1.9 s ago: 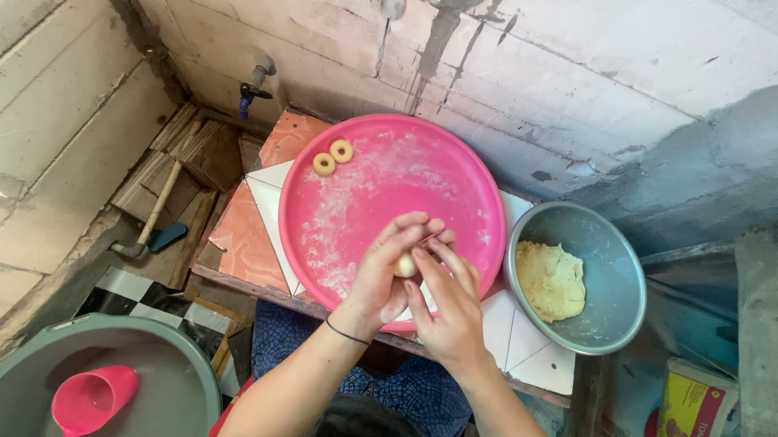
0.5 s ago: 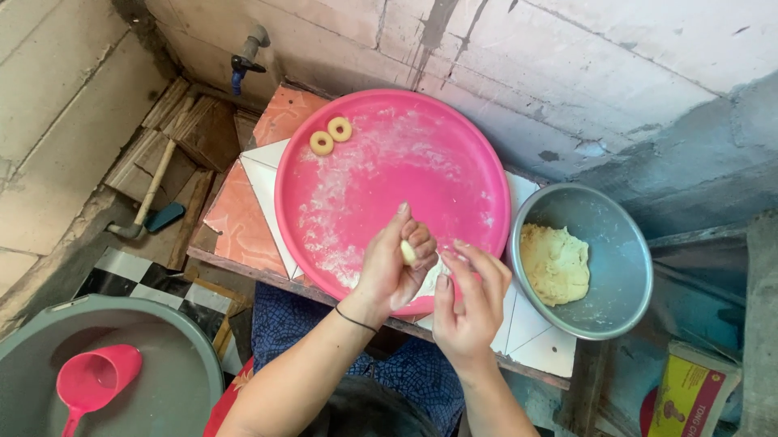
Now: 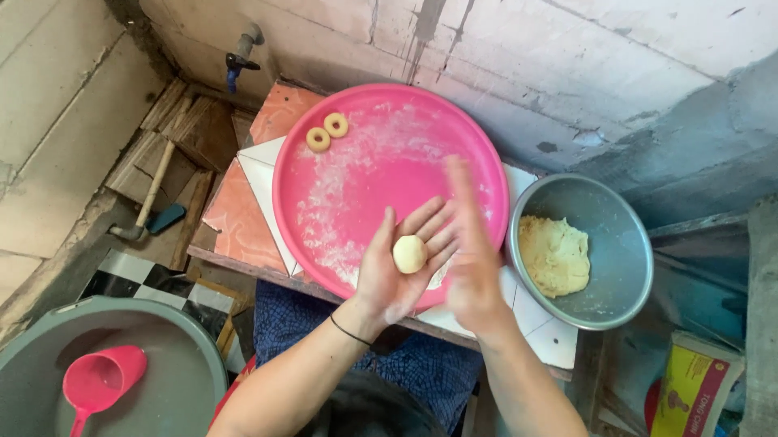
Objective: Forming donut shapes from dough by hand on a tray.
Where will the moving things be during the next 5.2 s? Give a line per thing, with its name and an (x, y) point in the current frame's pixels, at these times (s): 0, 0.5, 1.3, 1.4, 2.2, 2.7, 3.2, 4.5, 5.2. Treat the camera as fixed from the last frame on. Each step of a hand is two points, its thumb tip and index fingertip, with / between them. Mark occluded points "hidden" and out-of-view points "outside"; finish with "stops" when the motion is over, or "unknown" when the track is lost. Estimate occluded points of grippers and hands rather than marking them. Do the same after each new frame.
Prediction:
left hand: (386, 205)/(438, 197) (399, 217)/(454, 201) (416, 217)/(444, 202) (408, 213)/(445, 208) (403, 206)/(445, 210) (394, 206)/(443, 199) (389, 204)/(436, 199) (390, 205)/(435, 212) (386, 207)/(430, 212)
right hand: (467, 261)/(456, 169) (381, 272)/(379, 217) (405, 267)/(426, 218) (412, 268)/(411, 223) (412, 270)/(405, 224) (407, 298)/(422, 230) (399, 297)/(406, 242) (411, 283)/(411, 250) (410, 287)/(399, 249)

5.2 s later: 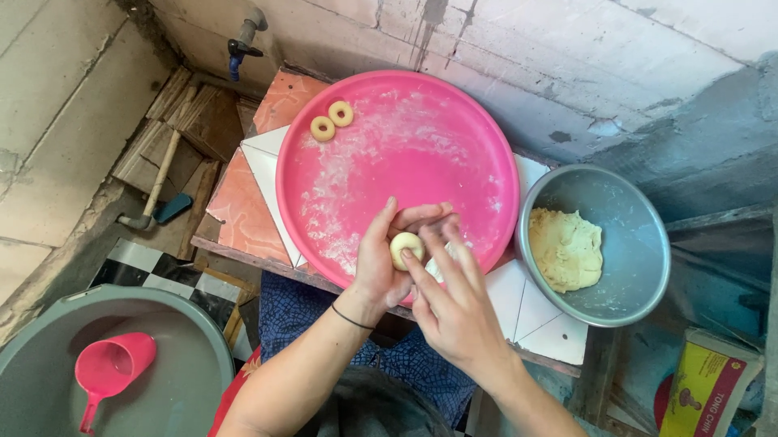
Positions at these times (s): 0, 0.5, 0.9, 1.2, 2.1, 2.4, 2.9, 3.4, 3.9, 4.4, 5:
small piece of pale yellow dough: (406, 250) (403, 249) (414, 250) (418, 261) (430, 251) (430, 255) (425, 248) (419, 248) (422, 248) (425, 251) (421, 257)
left hand: (391, 204)/(437, 210) (387, 203)/(431, 208) (394, 200)/(442, 196) (394, 205)/(448, 205) (422, 257)/(423, 238) (425, 263)/(427, 244) (418, 251)/(418, 241) (423, 254)/(426, 250) (410, 235)/(428, 240) (411, 236)/(423, 253) (406, 234)/(430, 252)
right hand: (415, 289)/(403, 249) (432, 294)/(418, 256) (423, 257)/(429, 235) (406, 274)/(420, 238) (424, 258)/(428, 250) (425, 264)/(426, 257) (428, 252)/(436, 234) (425, 253)/(427, 234) (430, 253)/(429, 232) (434, 253)/(434, 226) (427, 255)/(424, 237)

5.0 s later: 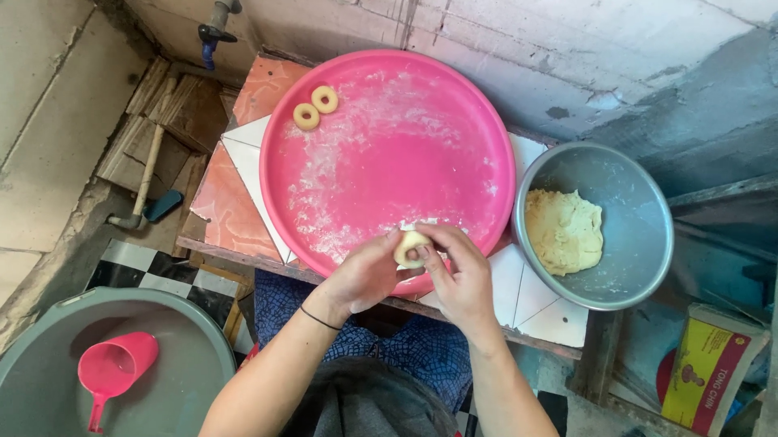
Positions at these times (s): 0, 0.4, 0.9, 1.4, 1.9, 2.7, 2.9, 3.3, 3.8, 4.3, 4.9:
small piece of pale yellow dough: (412, 249) (412, 243) (414, 246) (410, 251) (410, 240) (390, 236) (392, 237) (389, 237) (404, 239) (413, 238) (412, 243)
left hand: (395, 225)/(422, 242) (395, 224)/(420, 229) (405, 236)/(422, 244) (384, 222)/(411, 252) (397, 230)/(411, 241) (377, 203)/(400, 208) (379, 205)/(400, 213) (376, 205)/(396, 216) (388, 210)/(419, 208) (411, 242)/(415, 215) (403, 235)/(416, 214)
right hand: (418, 247)/(414, 227) (420, 249)/(415, 221) (422, 247)/(416, 228) (424, 245)/(415, 228) (419, 249)/(411, 226) (395, 274)/(400, 237) (399, 267)/(395, 248) (395, 262)/(390, 244) (393, 254)/(410, 237) (416, 242)/(424, 218) (424, 238)/(418, 222)

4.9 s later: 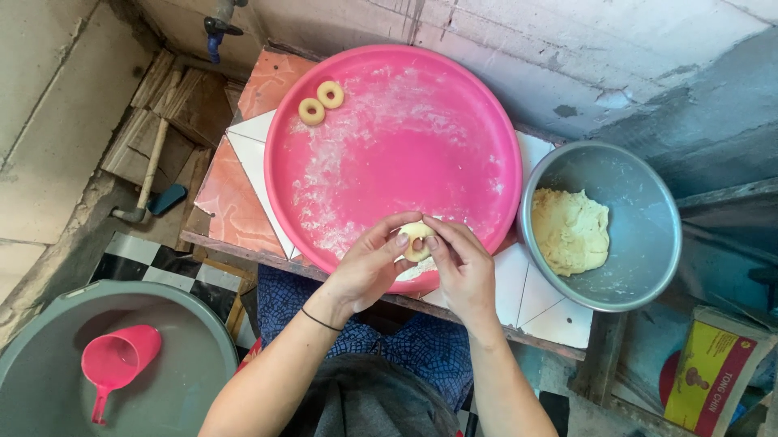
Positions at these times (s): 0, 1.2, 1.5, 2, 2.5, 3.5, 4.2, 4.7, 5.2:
small piece of pale yellow dough: (416, 242) (408, 235) (406, 236) (401, 241) (404, 244) (400, 261) (395, 246) (405, 248) (414, 248)
left hand: (407, 233)/(419, 212) (394, 213)/(416, 214) (392, 215)/(420, 218) (391, 213)/(411, 221) (396, 213)/(411, 227) (405, 223)/(440, 229) (383, 214)/(420, 199) (387, 222)/(425, 212) (396, 231)/(417, 254)
right hand: (428, 237)/(421, 220) (394, 251)/(410, 236) (395, 256)/(403, 238) (396, 258)/(398, 244) (396, 261)/(398, 248) (417, 251)/(416, 248) (428, 235)/(423, 227) (411, 246)/(412, 225) (428, 241)/(424, 217)

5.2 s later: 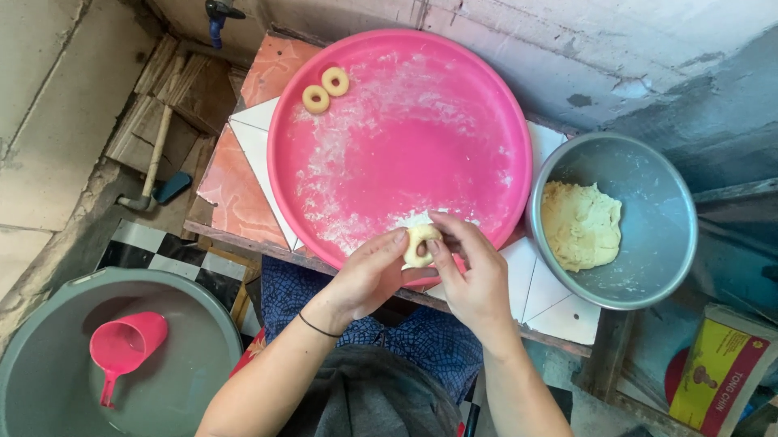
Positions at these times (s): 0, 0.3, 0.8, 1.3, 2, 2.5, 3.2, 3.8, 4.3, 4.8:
small piece of pale yellow dough: (421, 245) (420, 248) (424, 247) (423, 245) (410, 241) (406, 238) (396, 236) (401, 235) (405, 247) (401, 250)
left hand: (402, 227)/(424, 252) (400, 224)/(425, 246) (409, 224)/(433, 244) (403, 217)/(439, 234) (396, 206)/(420, 220) (400, 208)/(427, 218) (385, 201)/(404, 214) (382, 203)/(412, 186) (401, 223)/(436, 210) (392, 216)/(433, 218)
right hand: (435, 239)/(431, 214) (430, 248)/(425, 222) (430, 247)/(427, 225) (429, 246)/(428, 223) (423, 234)/(417, 215) (402, 255)/(407, 241) (429, 256)/(423, 236) (413, 243)/(417, 219) (418, 242)/(416, 225) (410, 260)/(410, 236)

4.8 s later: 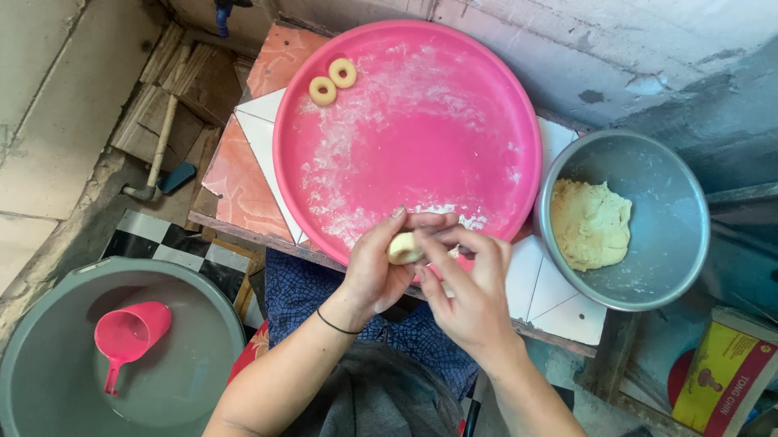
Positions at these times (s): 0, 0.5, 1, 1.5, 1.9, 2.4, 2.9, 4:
small piece of pale yellow dough: (406, 248) (406, 248) (406, 252) (410, 247) (408, 236) (406, 231) (411, 237) (407, 238)
left hand: (397, 213)/(439, 215) (394, 211)/(439, 213) (391, 214)/(435, 210) (392, 206)/(438, 207) (397, 206)/(430, 197) (393, 203)/(426, 192) (399, 211)/(436, 198) (399, 212)/(427, 205)
right hand: (416, 259)/(416, 234) (411, 267)/(417, 233) (421, 267)/(420, 234) (415, 264)/(418, 229) (401, 278)/(409, 228) (416, 266)/(425, 221) (425, 252)/(426, 220) (397, 253)/(403, 238)

